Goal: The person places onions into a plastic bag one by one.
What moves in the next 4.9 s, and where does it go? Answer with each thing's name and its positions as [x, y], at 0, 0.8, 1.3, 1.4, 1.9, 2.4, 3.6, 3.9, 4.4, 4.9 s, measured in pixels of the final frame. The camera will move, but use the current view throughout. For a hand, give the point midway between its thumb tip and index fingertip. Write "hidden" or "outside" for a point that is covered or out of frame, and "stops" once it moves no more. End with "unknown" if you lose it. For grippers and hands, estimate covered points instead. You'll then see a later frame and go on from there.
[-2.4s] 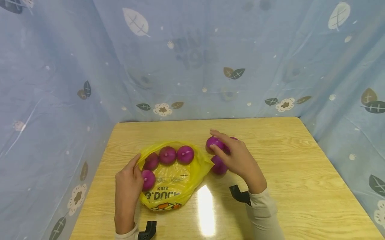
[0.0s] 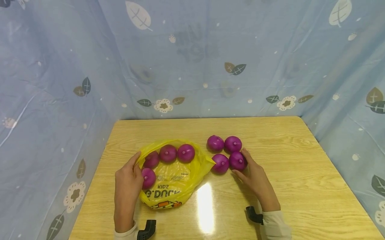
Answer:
purple onion: [238, 161] [241, 159] [239, 149] [236, 147] [217, 145] [188, 156] [165, 173] stops
right hand: [240, 161] [242, 160] [239, 150] [236, 149] [216, 147] [187, 159] [164, 173] [163, 174] [162, 173] [167, 167]

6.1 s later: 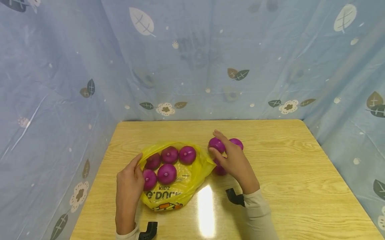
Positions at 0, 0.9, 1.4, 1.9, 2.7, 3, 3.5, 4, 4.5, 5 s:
purple onion: [236, 145] [236, 145] [236, 145] [234, 146] [238, 145] [235, 141] [218, 144] [196, 153] [186, 162] [186, 167]
right hand: [214, 142] [249, 146] [240, 146] [237, 146] [240, 146] [237, 142] [219, 147] [194, 156] [187, 164] [186, 168]

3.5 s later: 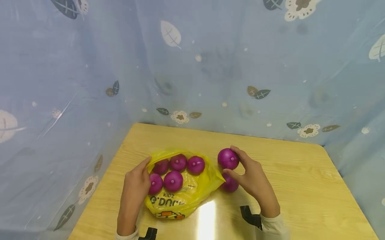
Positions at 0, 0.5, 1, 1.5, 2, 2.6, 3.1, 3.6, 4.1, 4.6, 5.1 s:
purple onion: [228, 159] [204, 165] [193, 172] [192, 177] [191, 179] stops
right hand: [229, 161] [202, 167] [194, 174] [192, 177] [192, 179] [191, 181] [190, 181] [197, 174] [225, 175] [250, 185] [255, 184]

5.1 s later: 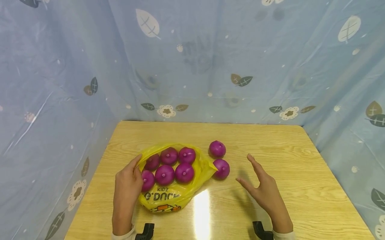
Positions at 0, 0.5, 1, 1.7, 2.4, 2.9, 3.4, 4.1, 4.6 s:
purple onion: [221, 169] [221, 169] [221, 168] [227, 157] [193, 165] [161, 184] [154, 193] stops
right hand: [245, 169] [225, 170] [221, 170] [226, 159] [192, 167] [158, 187] [152, 195] [153, 197] [155, 194]

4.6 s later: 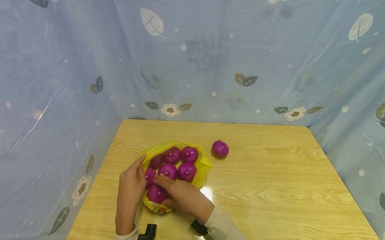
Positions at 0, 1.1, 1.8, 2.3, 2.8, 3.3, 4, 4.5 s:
purple onion: [220, 149] [220, 149] [220, 149] [220, 149] [220, 148] [218, 141] [198, 157] [181, 181]
right hand: [157, 193] [219, 157] [231, 151] [224, 146] [221, 146] [217, 141] [196, 160] [178, 183]

